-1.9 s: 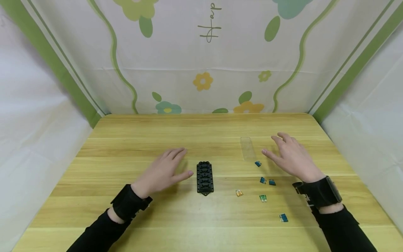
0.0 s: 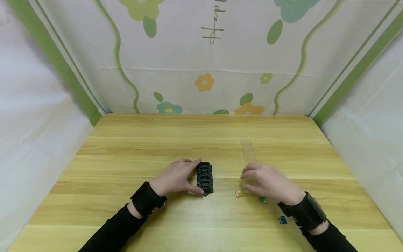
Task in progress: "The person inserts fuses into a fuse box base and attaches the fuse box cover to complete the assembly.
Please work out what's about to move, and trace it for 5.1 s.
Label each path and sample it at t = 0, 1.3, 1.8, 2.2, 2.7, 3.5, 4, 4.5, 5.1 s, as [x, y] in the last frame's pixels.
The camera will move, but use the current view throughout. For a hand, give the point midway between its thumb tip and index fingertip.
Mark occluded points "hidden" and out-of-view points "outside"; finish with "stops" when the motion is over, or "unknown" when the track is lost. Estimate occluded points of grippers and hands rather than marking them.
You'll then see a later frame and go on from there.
right hand: [243, 185] [239, 198] [236, 198] [236, 196] [237, 196] [236, 194] stops

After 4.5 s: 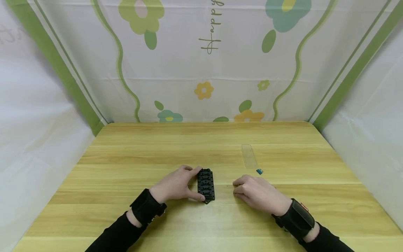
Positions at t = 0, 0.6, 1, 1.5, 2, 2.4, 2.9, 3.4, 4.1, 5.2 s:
orange blade fuse: hidden hidden hidden hidden [232, 185] [231, 184] [225, 178] [224, 174] [220, 171] [208, 168]
right hand: [236, 197] [235, 196] [234, 194] [234, 193] [233, 188] [232, 186] [226, 182] [224, 177] [219, 173] [208, 169]

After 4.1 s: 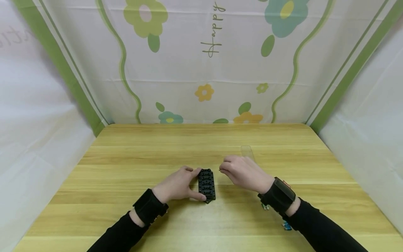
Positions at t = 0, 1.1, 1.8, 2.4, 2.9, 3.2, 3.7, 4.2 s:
orange blade fuse: [221, 171] [209, 168] [205, 169] hidden hidden hidden hidden hidden
right hand: [221, 173] [209, 169] [206, 170] stops

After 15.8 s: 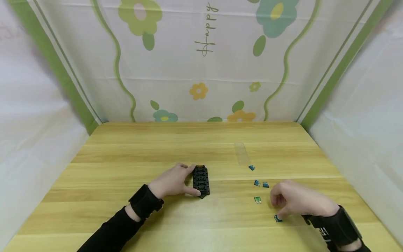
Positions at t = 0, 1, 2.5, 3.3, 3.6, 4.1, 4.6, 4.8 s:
blue blade fuse: [278, 218] [272, 211] [264, 200] [255, 183] [249, 178] [239, 172] [226, 165] [223, 164]
right hand: [278, 215] [275, 215] [267, 203] [258, 188] [251, 181] [240, 176] [225, 168] [222, 168]

